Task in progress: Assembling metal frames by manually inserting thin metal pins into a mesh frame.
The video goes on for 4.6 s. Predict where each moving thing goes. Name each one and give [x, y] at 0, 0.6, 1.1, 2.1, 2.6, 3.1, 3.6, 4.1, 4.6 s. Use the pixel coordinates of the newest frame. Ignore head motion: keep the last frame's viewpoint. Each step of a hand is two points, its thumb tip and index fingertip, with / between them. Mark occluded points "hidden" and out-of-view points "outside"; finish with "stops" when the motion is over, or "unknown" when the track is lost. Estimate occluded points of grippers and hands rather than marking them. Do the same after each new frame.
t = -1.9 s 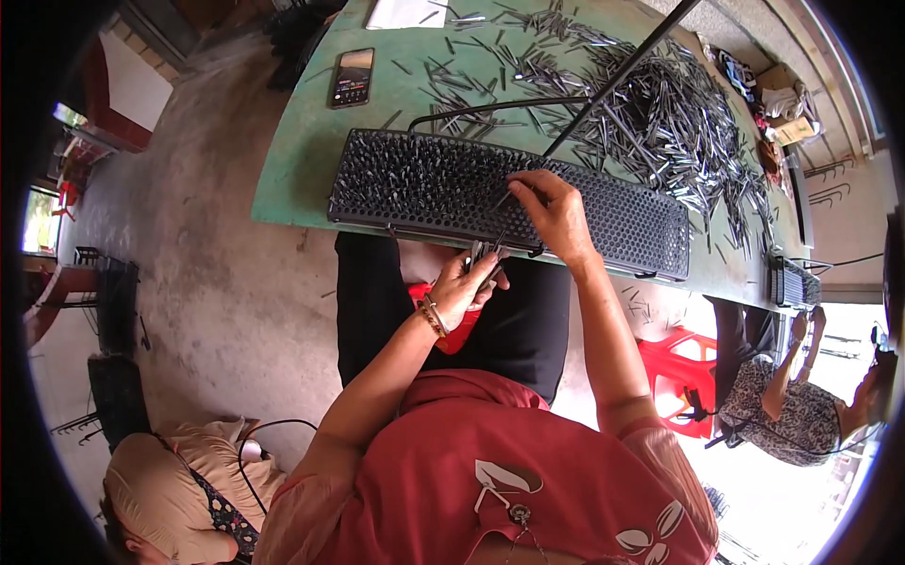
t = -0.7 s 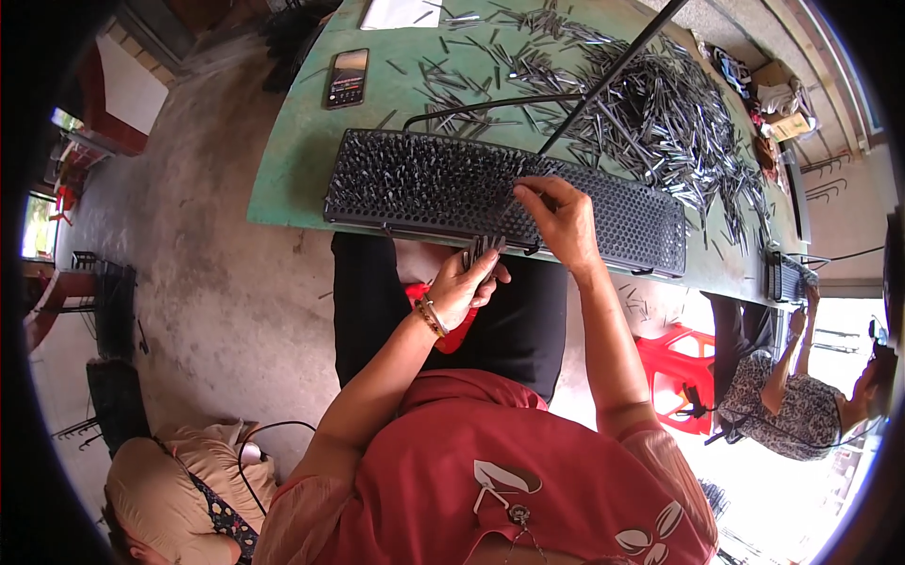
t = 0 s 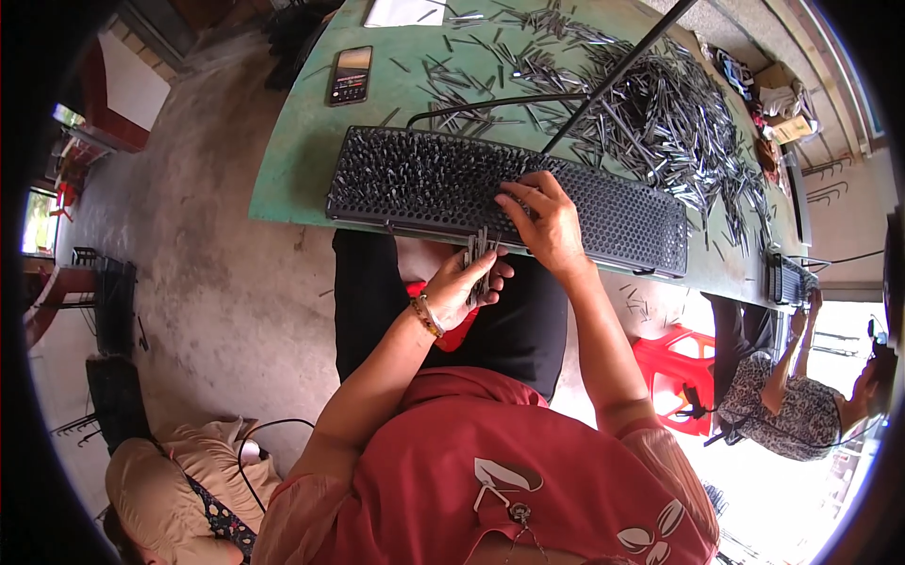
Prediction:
right hand: [505, 206]/[509, 192] [496, 185]/[496, 173] [481, 200]/[478, 187] [503, 188]/[505, 177] [496, 200]/[497, 186] [491, 196]/[493, 185] [497, 187]/[495, 177] [504, 178]/[502, 167] [484, 192]/[482, 180]

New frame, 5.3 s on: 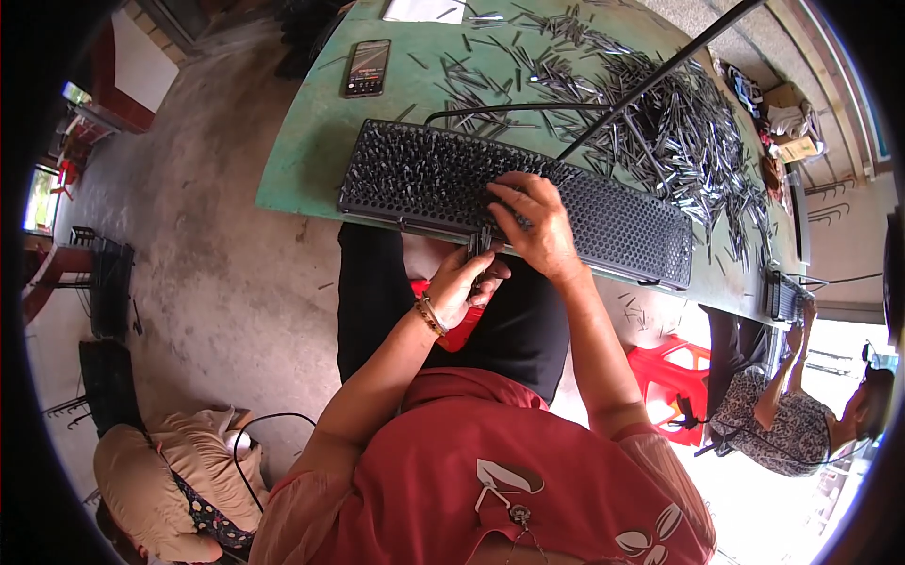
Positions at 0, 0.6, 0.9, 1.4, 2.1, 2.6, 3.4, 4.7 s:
right hand: [500, 210]/[499, 189] [523, 214]/[521, 204] [507, 203]/[505, 196] [503, 200]/[502, 192] [503, 205]/[498, 189] [498, 234]/[502, 225] [498, 202]/[502, 188] [484, 213]/[484, 196]

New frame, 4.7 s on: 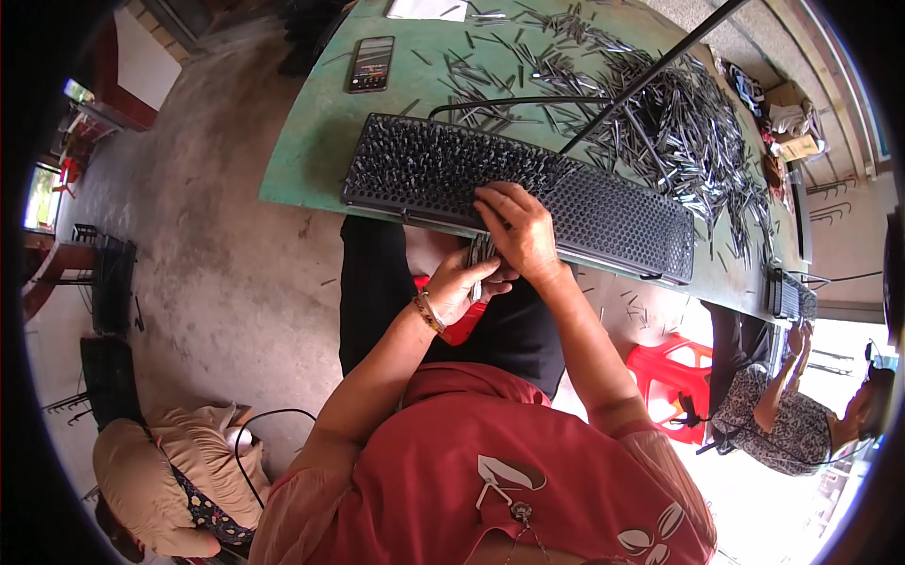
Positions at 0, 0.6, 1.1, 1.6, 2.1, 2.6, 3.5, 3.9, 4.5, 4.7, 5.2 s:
right hand: [486, 205]/[486, 188] [508, 233]/[509, 229] [500, 196]/[503, 180] [494, 211]/[494, 194] [509, 241]/[511, 235] [534, 218]/[534, 215] [526, 195]/[528, 186] [515, 219]/[519, 209] [522, 192]/[524, 184] [512, 201]/[515, 188] [511, 213]/[511, 200]

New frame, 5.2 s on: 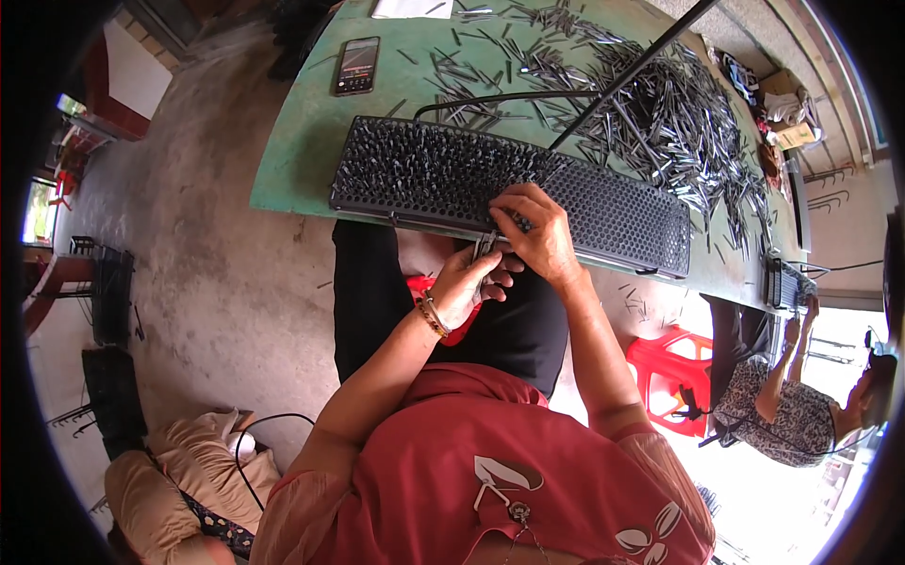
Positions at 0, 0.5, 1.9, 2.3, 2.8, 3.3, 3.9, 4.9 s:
right hand: [501, 213]/[501, 200] [495, 197]/[496, 181] [502, 199]/[501, 190] [501, 203]/[499, 197] [499, 205]/[505, 199] [495, 205]/[504, 201] [502, 201]/[507, 201] [511, 205]/[515, 199]

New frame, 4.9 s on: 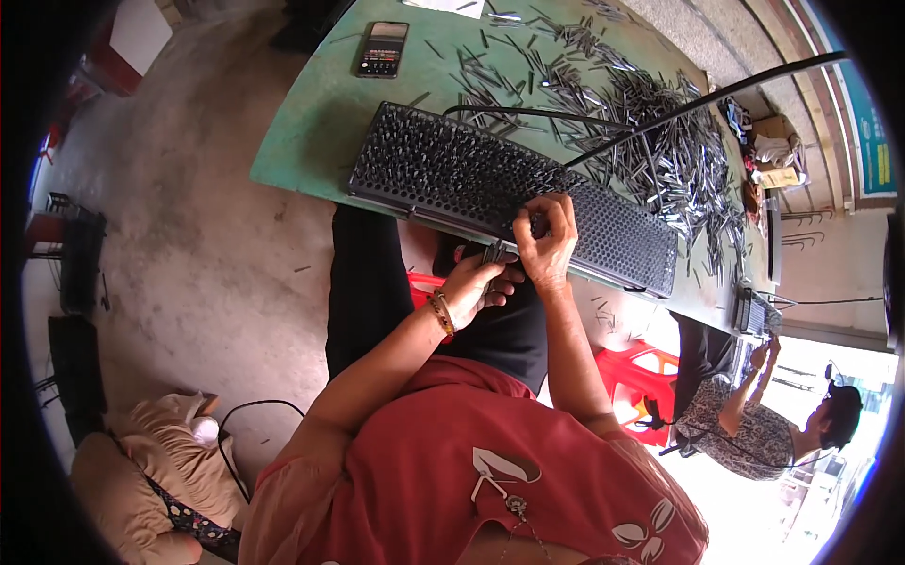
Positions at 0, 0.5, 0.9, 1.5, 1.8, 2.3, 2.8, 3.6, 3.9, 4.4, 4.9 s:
bundle of thin metal pins: [492, 258] [491, 265] [501, 265] [487, 262] [487, 263] [487, 263] [487, 263] [491, 266] [492, 267] [495, 269] [513, 267]
left hand: [500, 263]/[514, 259] [500, 265]/[515, 267] [510, 269]/[525, 277] [497, 255]/[514, 260] stops
right hand: [527, 215]/[533, 209] [530, 237]/[532, 227] [524, 254]/[520, 254] [531, 207]/[534, 201] [530, 210]/[532, 201] [525, 217]/[524, 204] [526, 217]/[525, 207] [516, 222]/[516, 209] [518, 222]/[519, 209] [516, 225]/[516, 210] [532, 259]/[526, 263]

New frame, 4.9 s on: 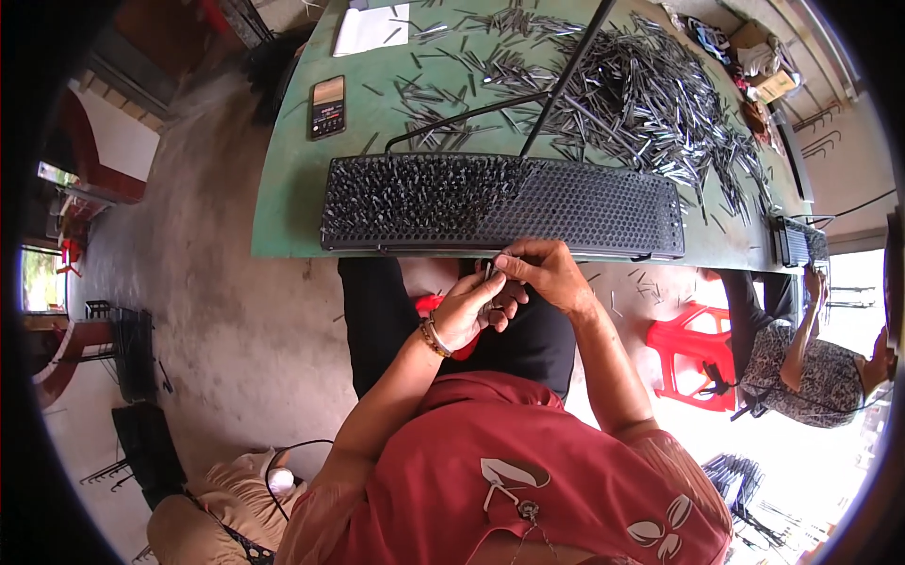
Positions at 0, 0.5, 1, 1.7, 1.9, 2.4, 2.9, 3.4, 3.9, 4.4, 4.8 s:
bundle of thin metal pins: [488, 274] [492, 255] [492, 259] [492, 265] [494, 266] [493, 264] [489, 265] [488, 265] [492, 267] [495, 267] [489, 274]
left hand: [497, 273]/[516, 281] [503, 253]/[523, 259] unknown
right hand: [502, 261]/[502, 265] [530, 217]/[529, 214] [508, 195]/[512, 184] [506, 203]/[505, 187] [501, 209]/[499, 194] [503, 248]/[505, 247] [517, 196]/[520, 187] [505, 198]/[507, 190] [498, 213]/[495, 193] [507, 211]/[503, 192] [494, 261]/[493, 250]

